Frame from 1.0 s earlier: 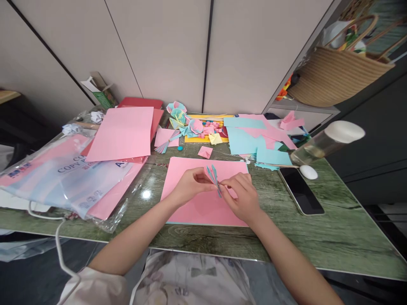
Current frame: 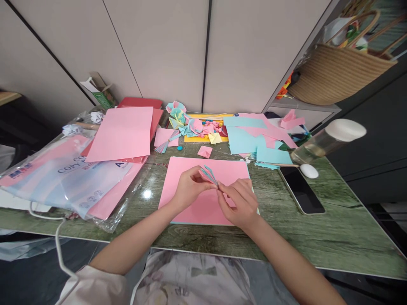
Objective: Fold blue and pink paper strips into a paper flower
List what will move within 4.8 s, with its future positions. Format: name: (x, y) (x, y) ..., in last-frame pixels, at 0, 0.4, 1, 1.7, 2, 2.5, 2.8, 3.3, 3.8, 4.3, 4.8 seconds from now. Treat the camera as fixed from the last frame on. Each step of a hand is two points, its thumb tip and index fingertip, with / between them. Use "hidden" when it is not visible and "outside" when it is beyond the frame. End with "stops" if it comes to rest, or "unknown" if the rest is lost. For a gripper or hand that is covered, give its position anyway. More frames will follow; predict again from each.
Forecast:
left hand: (218, 186)/(210, 180) (218, 184)/(213, 181) (220, 190)/(213, 186) (218, 187)/(215, 185) (218, 187)/(218, 185) (216, 191)/(216, 188) (216, 189)/(214, 188) (215, 184)/(214, 183) stops
right hand: (221, 193)/(218, 187) (223, 185)/(219, 178) (224, 188)/(224, 189) (224, 183)/(223, 185) (222, 187)/(223, 189) (219, 191)/(219, 192) (219, 190)/(218, 191) (220, 184)/(220, 187) (219, 183)/(216, 180) (219, 183)/(219, 181) (219, 185)/(219, 184)

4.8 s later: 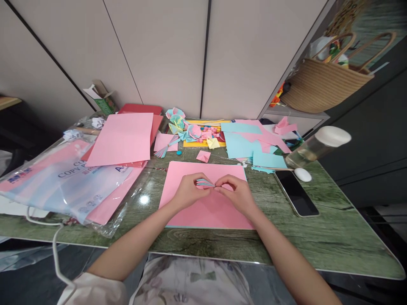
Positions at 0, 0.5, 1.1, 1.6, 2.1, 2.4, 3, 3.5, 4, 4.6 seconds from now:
bundle of folded blue and pink paper strips: (212, 186) (211, 185) (213, 182) (209, 180) (211, 177) (214, 180) (210, 184) (214, 181) (215, 186) (215, 186)
thin wooden stick: (274, 169) (274, 169) (274, 169) (274, 169) (261, 165) (257, 152) (207, 180) (212, 178) (212, 185) (211, 187)
left hand: (210, 190)/(212, 186) (211, 189)/(209, 187) (214, 187)/(212, 185) (210, 182)/(214, 179) (204, 175)/(208, 177) (204, 175)/(210, 176) (206, 171)/(211, 179) (216, 189)/(214, 178) (218, 193)/(211, 182) (217, 193)/(212, 184)
right hand: (217, 188)/(217, 187) (217, 186)/(217, 187) (222, 181)/(220, 179) (284, 167)/(284, 168) (276, 166)/(278, 166) (270, 163)/(270, 158) (221, 190)/(219, 190) (224, 190)/(221, 187) (227, 191)/(222, 192) (228, 193)/(222, 192)

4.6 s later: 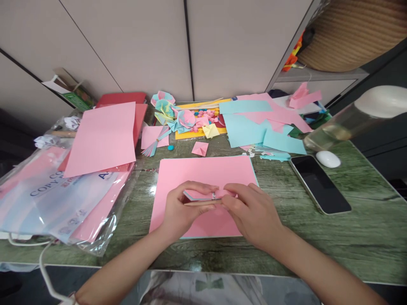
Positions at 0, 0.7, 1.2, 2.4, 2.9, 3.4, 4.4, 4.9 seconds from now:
bundle of folded blue and pink paper strips: (212, 196) (211, 194) (211, 199) (206, 207) (209, 203) (207, 198) (219, 188) (211, 183)
thin wooden stick: (205, 202) (210, 199) (209, 209) (211, 216) (215, 199) (219, 180) (240, 176) (213, 191)
left hand: (215, 207)/(207, 194) (217, 204)/(213, 189) (214, 209)/(214, 201) (210, 207)/(212, 210) (212, 208)/(210, 200) (207, 194)/(213, 184) (217, 196)/(211, 205) (210, 189)/(215, 190)
right hand: (230, 202)/(222, 202) (221, 201)/(218, 187) (218, 207)/(214, 200) (215, 214)/(218, 219) (218, 204)/(221, 221) (225, 187)/(219, 194) (222, 184)/(224, 186) (222, 188)/(213, 191)

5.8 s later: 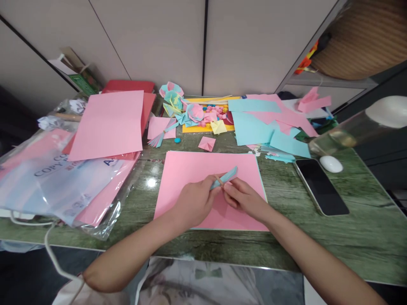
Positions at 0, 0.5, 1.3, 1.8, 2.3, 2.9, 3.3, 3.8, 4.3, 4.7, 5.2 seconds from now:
bundle of folded blue and pink paper strips: (222, 180) (224, 180) (223, 182) (224, 183) (224, 183) (223, 183) (222, 183) (219, 184) (220, 195) stops
thin wooden stick: (222, 185) (224, 186) (244, 176) (243, 178) (242, 178) (241, 180) (240, 180) (250, 168) (225, 187) (225, 194) (227, 197)
left hand: (218, 188)/(220, 180) (221, 189)/(224, 184) (219, 189)/(221, 186) (223, 188)/(226, 188) (222, 188)/(223, 191) (221, 188)/(222, 190) (220, 188)/(223, 192) (218, 189)/(223, 192) (216, 200)/(221, 201) stops
right hand: (224, 185)/(217, 186) (226, 185)/(221, 190) (229, 180)/(228, 178) (230, 180)/(229, 182) (230, 180)/(228, 181) (229, 181)/(227, 182) (227, 183)/(227, 182) (236, 180)/(237, 170) (227, 197)/(223, 195) (225, 198)/(225, 199) (226, 201)/(227, 201)

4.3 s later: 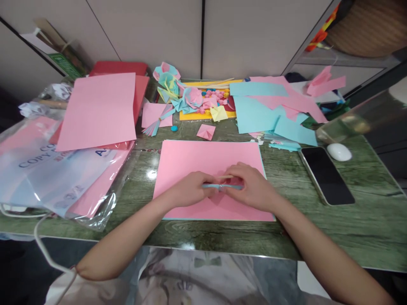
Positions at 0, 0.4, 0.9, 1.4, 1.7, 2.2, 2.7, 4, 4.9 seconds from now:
bundle of folded blue and pink paper strips: (220, 186) (220, 187) (219, 187) (222, 186) (221, 184) (221, 183) (220, 182) (222, 172) (224, 175)
thin wooden stick: (225, 177) (225, 184) (227, 187) (229, 186) (231, 186) (230, 186) (231, 189) (256, 184) (256, 191)
left hand: (215, 190)/(220, 192) (217, 190)/(222, 194) (217, 190)/(220, 195) (217, 190)/(221, 194) (216, 187)/(220, 193) (220, 185)/(217, 192) (217, 187)/(216, 192) (214, 178)/(221, 173) (218, 179)/(220, 175)
right hand: (227, 187)/(223, 185) (225, 189)/(225, 190) (225, 191)/(227, 191) (225, 190)/(230, 191) (226, 188)/(226, 188) (226, 187)/(227, 187) (227, 189)/(220, 182) (235, 179)/(232, 164) (234, 181)/(231, 170)

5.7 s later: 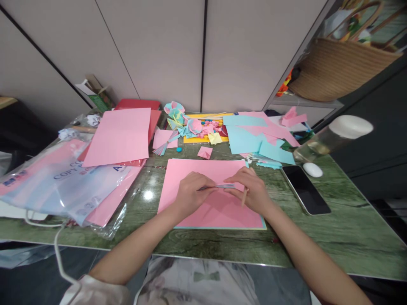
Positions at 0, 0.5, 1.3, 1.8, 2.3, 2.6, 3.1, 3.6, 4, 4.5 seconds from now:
bundle of folded blue and pink paper strips: (220, 186) (219, 187) (212, 184) (211, 185) (215, 187) (216, 188) (216, 190) (217, 189) stops
thin wooden stick: (244, 196) (250, 185) (258, 172) stops
left hand: (217, 189)/(215, 186) (218, 191)/(219, 181) (212, 183)/(212, 178) (211, 182)/(210, 176) (216, 186)/(213, 180) (217, 186)/(214, 180) (216, 188)/(216, 182) (219, 193)/(218, 173) (219, 219)/(231, 175) (213, 198)/(220, 175)
right hand: (226, 191)/(225, 182) (227, 190)/(223, 181) (221, 197)/(220, 166) (219, 200)/(216, 173) (222, 190)/(218, 185) (222, 191)/(218, 186) (222, 192)/(220, 190) (224, 190)/(222, 189) (225, 188)/(222, 187) (226, 187)/(224, 185)

